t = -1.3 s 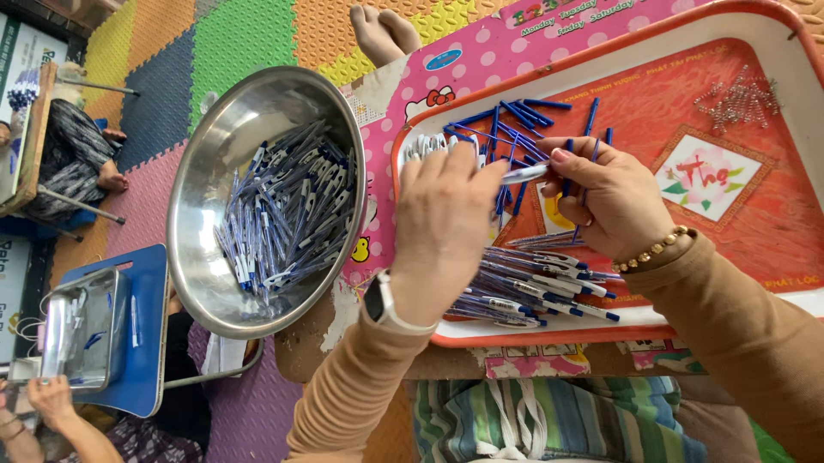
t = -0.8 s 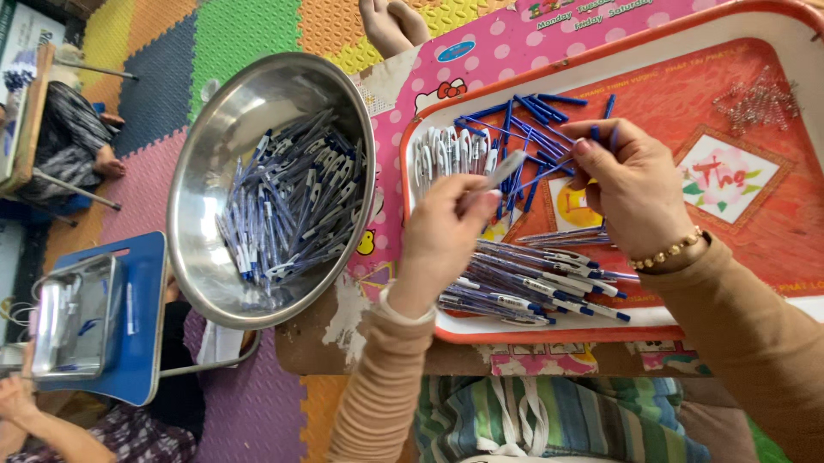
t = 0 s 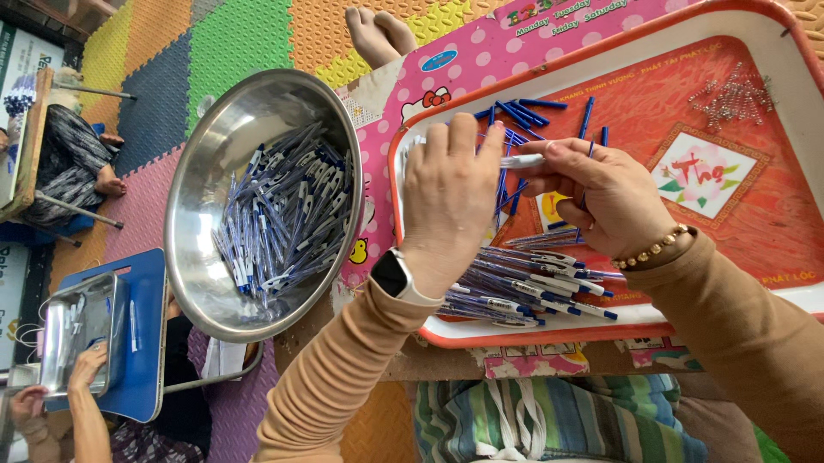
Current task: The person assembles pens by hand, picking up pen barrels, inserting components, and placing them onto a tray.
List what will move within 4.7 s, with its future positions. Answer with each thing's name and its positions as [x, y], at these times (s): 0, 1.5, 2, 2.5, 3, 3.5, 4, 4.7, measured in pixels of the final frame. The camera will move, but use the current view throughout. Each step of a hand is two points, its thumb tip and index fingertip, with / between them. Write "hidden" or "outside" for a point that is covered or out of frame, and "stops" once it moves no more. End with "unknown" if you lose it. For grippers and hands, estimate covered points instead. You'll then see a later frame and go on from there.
clear pen with white clip: hidden [543, 233] [539, 187] [516, 188] [514, 200] [513, 192] [524, 221] [514, 178]
thin blue ink refill: [585, 190] hidden hidden [534, 179] [532, 190] [551, 178] [571, 166] [595, 201]
left hand: [488, 146]/[498, 126] [509, 248]/[507, 231] [533, 204]/[526, 195] [504, 221]/[515, 189] [507, 230]/[513, 196] [511, 227]/[508, 190] [526, 239]/[531, 219] [513, 175]/[512, 166]
right hand: [551, 148]/[527, 145] [572, 227]/[576, 207] [588, 143]/[573, 134] [541, 183]/[538, 183] [537, 191]/[529, 188] [532, 180]/[527, 179] [539, 170]/[521, 177] [580, 138]/[543, 149]

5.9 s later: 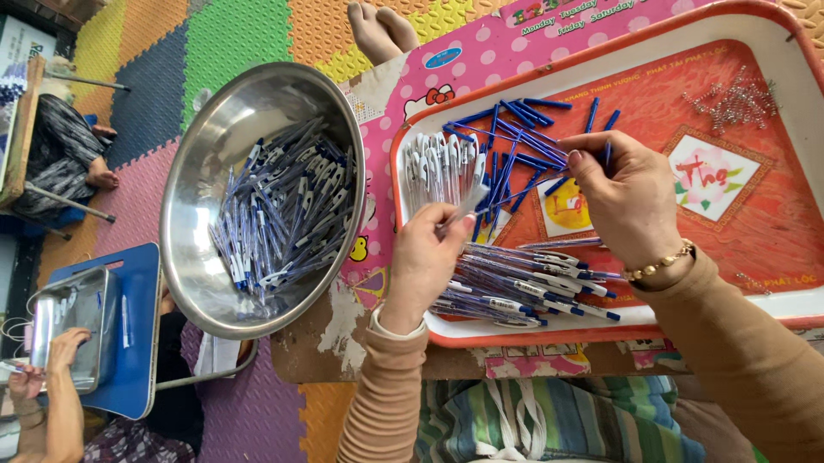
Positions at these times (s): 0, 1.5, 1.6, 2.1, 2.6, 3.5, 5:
clear pen with white clip: [461, 212] [473, 192] [473, 192] hidden hidden hidden hidden
clear pen with white clip: [579, 242] [579, 242] [579, 242] [590, 217] [506, 201] [506, 200] [492, 212]
thin blue ink refill: [566, 177] [783, 78] [788, 75] [666, 129] [526, 189] hidden [612, 155]
left hand: [469, 218]/[466, 226] [435, 215]/[417, 178] [477, 231]/[482, 202] [586, 216]/[580, 211] [503, 202]/[504, 193] [510, 203]/[505, 190] [481, 223]/[487, 212]
right hand: [573, 152]/[562, 148] [732, 95]/[736, 97] [729, 83]/[741, 95] [680, 90]/[679, 97] [537, 192]/[525, 184] [525, 185]/[515, 184] [643, 102]/[618, 120]

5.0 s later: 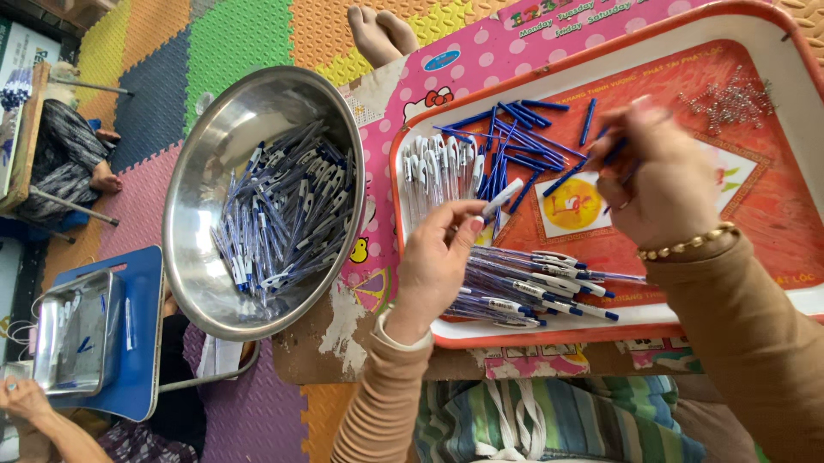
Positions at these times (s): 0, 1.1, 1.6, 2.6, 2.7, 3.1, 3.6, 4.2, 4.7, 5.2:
clear pen with white clip: [487, 210] [484, 186] [515, 178] [484, 212] [488, 209] [469, 209] [492, 215] [621, 194] [724, 186] [708, 223]
thin blue ink refill: [608, 154] [565, 174] [544, 203] [556, 190] [558, 181] hidden hidden hidden [745, 211] [714, 207]
left hand: [479, 222]/[485, 211] [487, 201]/[484, 204] [503, 166]/[502, 174] [469, 191]/[474, 205] [471, 204]/[478, 209] [453, 213]/[466, 198] [469, 223]/[495, 169] [512, 236]/[505, 199] [482, 266]/[487, 249] [471, 268]/[480, 257]
right hand: [637, 101]/[613, 120] [572, 149]/[553, 141] [546, 174]/[525, 174] [565, 158]/[542, 158] [568, 158]/[546, 154] [522, 151]/[505, 110] [515, 222]/[511, 208] [613, 221]/[626, 217] [672, 200]/[667, 198] [779, 157]/[704, 177]

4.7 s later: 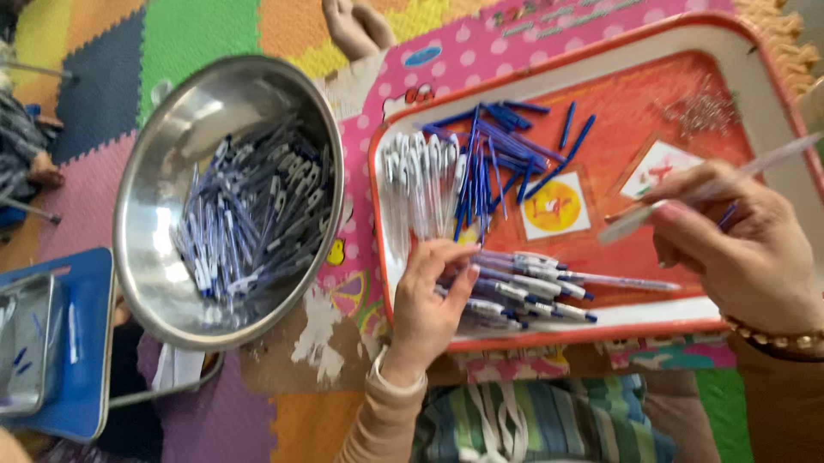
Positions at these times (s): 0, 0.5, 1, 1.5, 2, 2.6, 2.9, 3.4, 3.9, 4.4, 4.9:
clear pen with white clip: [708, 190] [687, 226] [601, 206] [498, 215] hidden hidden hidden hidden hidden hidden hidden
clear pen with white clip: hidden hidden hidden hidden hidden hidden hidden hidden hidden [528, 257] [466, 198]
thin blue ink refill: [727, 215] [700, 211] [673, 207] [567, 295] [535, 335] [564, 263] [570, 237] [566, 239] [563, 241] [528, 188] [498, 183]
left hand: [472, 267]/[477, 249] [460, 268]/[468, 257] [501, 226]/[490, 222] [464, 228]/[463, 227] [411, 188]/[407, 182] [511, 226]/[509, 220] [499, 233]/[489, 229] [433, 195]/[384, 155] [483, 243]/[489, 216] [522, 272]/[525, 260] [453, 206]/[468, 188]
right hand: [659, 203]/[654, 201] [756, 164]/[683, 181] [615, 187]/[589, 193] [528, 276]/[500, 248] [505, 313]/[481, 288] [526, 244]/[514, 220] [555, 234]/[548, 229] [629, 146]/[648, 123] [555, 258]/[571, 255] [535, 200]/[519, 183] [503, 188]/[497, 184]

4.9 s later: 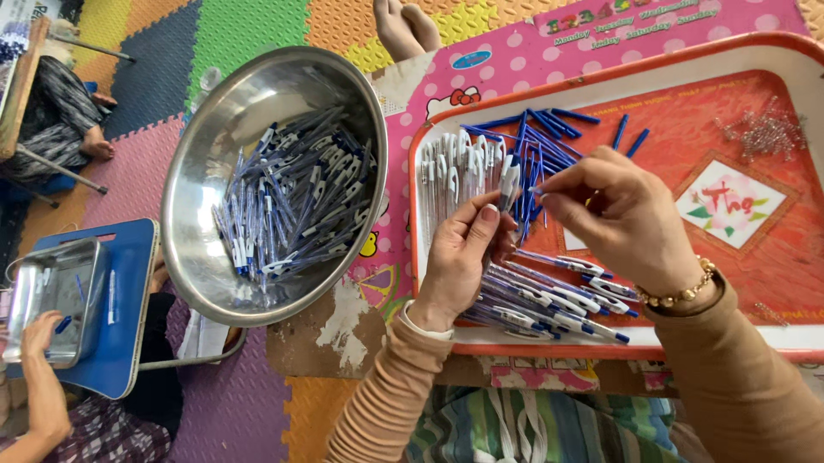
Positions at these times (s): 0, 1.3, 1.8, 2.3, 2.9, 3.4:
clear pen with white clip: [505, 206] [511, 215] [505, 208] [527, 224] [524, 233] [520, 239]
thin blue ink refill: [541, 193] [523, 218] [551, 201] [583, 182] [599, 182] [599, 186]
left hand: [491, 212]/[508, 196] [499, 218]/[515, 198] [492, 214]/[503, 194] [519, 230]/[543, 219] [511, 236]/[540, 225] [504, 244]/[534, 235]
right hand: [546, 198]/[540, 194] [530, 218]/[520, 215] [520, 204]/[516, 207] [547, 186]/[532, 189] [544, 185]/[557, 204] [546, 193]/[557, 210]

